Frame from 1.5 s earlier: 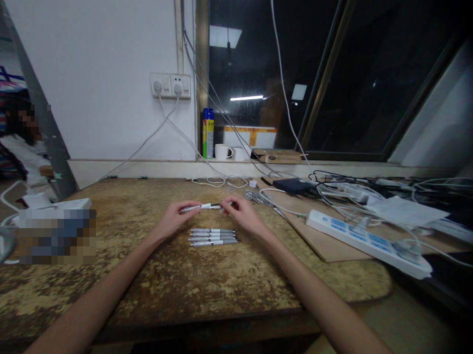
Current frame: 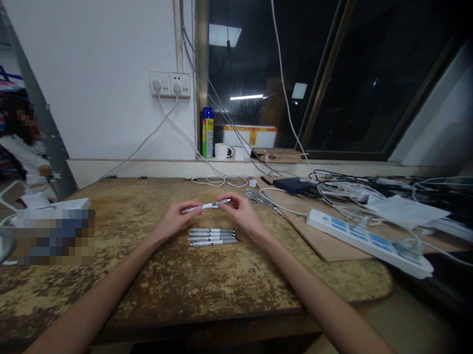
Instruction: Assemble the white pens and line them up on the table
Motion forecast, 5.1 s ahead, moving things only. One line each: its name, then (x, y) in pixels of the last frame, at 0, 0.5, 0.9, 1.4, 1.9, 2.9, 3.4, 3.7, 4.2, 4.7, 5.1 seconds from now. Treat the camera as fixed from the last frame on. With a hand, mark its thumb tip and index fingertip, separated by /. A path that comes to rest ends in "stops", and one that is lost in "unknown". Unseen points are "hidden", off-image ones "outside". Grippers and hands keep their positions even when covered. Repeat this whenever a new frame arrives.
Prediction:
white pen: (207, 206) (207, 208) (207, 209) (207, 209) (207, 209) (207, 209) (208, 209) (203, 207) (200, 213) (230, 201) (231, 200)
left hand: (202, 209)/(205, 208) (203, 212)/(207, 208) (203, 212)/(208, 209) (204, 213)/(208, 210) (204, 213)/(208, 209) (204, 211)/(208, 211) (205, 212)/(208, 211) (202, 203)/(206, 204) (205, 205)/(209, 212) (193, 201)/(199, 205) (193, 203)/(199, 206)
right hand: (218, 205)/(217, 202) (220, 204)/(216, 205) (220, 205)/(215, 206) (221, 204)/(216, 208) (221, 206)/(216, 208) (218, 205)/(215, 208) (219, 203)/(216, 208) (216, 207)/(212, 209) (198, 194)/(199, 203) (241, 177)/(236, 186) (243, 178)/(239, 184)

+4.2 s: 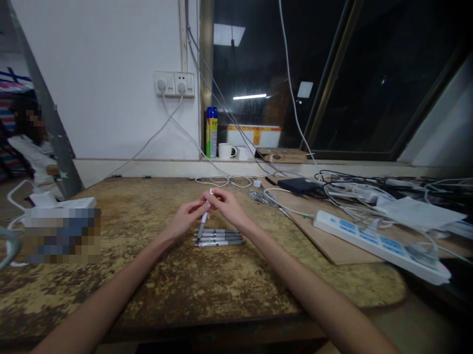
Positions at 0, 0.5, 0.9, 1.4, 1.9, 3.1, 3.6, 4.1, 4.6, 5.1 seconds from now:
white pen: (205, 213) (235, 201) (237, 200) (237, 199) (238, 198) (241, 195) (236, 197) (212, 209) (213, 205) (212, 222)
left hand: (210, 205)/(214, 212) (198, 201)/(204, 205) (198, 203)/(204, 206) (200, 203)/(205, 208) (200, 203)/(205, 208) (201, 205)/(206, 210) (203, 204)/(208, 206) (207, 207)/(204, 208) (201, 203)/(199, 205) (205, 223)/(208, 224)
right hand: (204, 194)/(205, 203) (246, 177)/(241, 186) (248, 178)/(244, 184) (247, 180)/(246, 183) (251, 179)/(247, 182) (257, 175)/(253, 183) (229, 185)/(230, 180) (213, 205)/(212, 210) (224, 200)/(229, 212) (220, 224)/(222, 227)

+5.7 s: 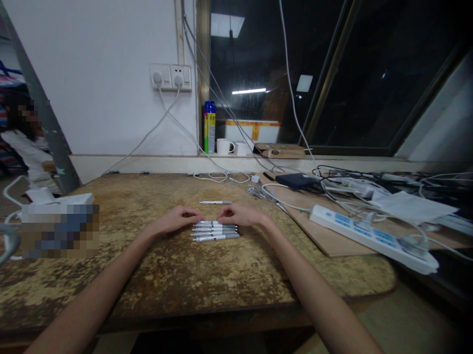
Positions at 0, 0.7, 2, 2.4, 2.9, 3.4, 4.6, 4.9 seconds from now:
left hand: (202, 219)/(205, 222) (203, 218)/(207, 220) (206, 205)/(211, 194) (209, 199)/(210, 198) (212, 202)/(211, 203) (209, 202)/(206, 211) (211, 201)/(211, 207) (211, 202)/(211, 206)
right hand: (218, 222)/(218, 224) (217, 217)/(218, 222) (226, 199)/(226, 201) (223, 199)/(222, 198) (227, 204)/(223, 205) (231, 204)/(223, 203) (219, 202)/(217, 201) (219, 199)/(217, 203)

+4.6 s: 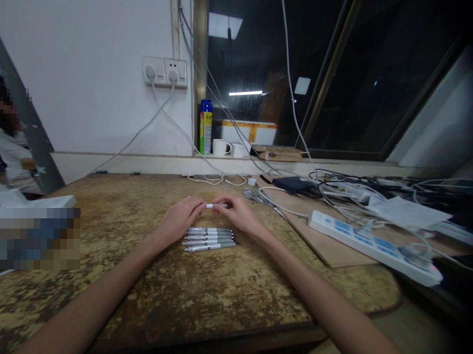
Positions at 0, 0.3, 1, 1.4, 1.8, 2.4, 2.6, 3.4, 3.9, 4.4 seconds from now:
white pen: (208, 206) (208, 206) (208, 207) (204, 204) (197, 202) (193, 201) (193, 201) (196, 203) (195, 202) (191, 200)
thin black ink refill: hidden hidden hidden (213, 203) (214, 200) (212, 197) (212, 197) (214, 201) (215, 197) (220, 190)
grey pen tip section: hidden hidden hidden (224, 202) (228, 198) (235, 195) (235, 195) (233, 203) (231, 201) (235, 195)
left hand: (206, 206)/(206, 213) (206, 207)/(206, 212) (205, 208)/(202, 218) (203, 204)/(202, 215) (204, 203)/(207, 201) (200, 201)/(203, 198) (200, 201)/(203, 199) (202, 204)/(206, 202) (201, 203)/(204, 200) (197, 201)/(200, 198)
right hand: (215, 207)/(213, 207) (215, 204)/(213, 208) (215, 206)/(213, 206) (218, 206)/(216, 203) (223, 201)/(221, 198) (229, 196)/(227, 194) (230, 196)/(228, 193) (223, 198)/(222, 207) (228, 193)/(226, 201) (234, 185)/(232, 193)

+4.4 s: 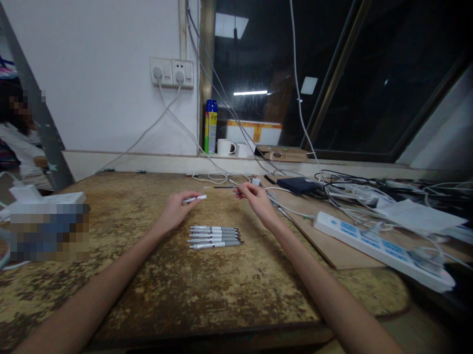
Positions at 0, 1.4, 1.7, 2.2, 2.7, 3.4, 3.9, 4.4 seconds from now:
right hand: (238, 185)/(236, 192) (240, 184)/(238, 184) (241, 184)/(238, 186) (242, 183)/(239, 187) (244, 182)/(240, 190) (245, 181)/(241, 193) (242, 183)/(238, 194) (231, 193)/(230, 198)

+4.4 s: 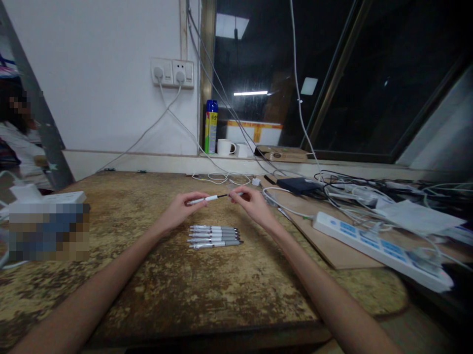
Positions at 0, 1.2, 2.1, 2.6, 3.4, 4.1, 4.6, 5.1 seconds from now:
grey pen tip section: (239, 197) (238, 194) (230, 197) (229, 199) stops
right hand: (231, 193)/(229, 198) (240, 190)/(235, 192) (227, 196)/(224, 196) stops

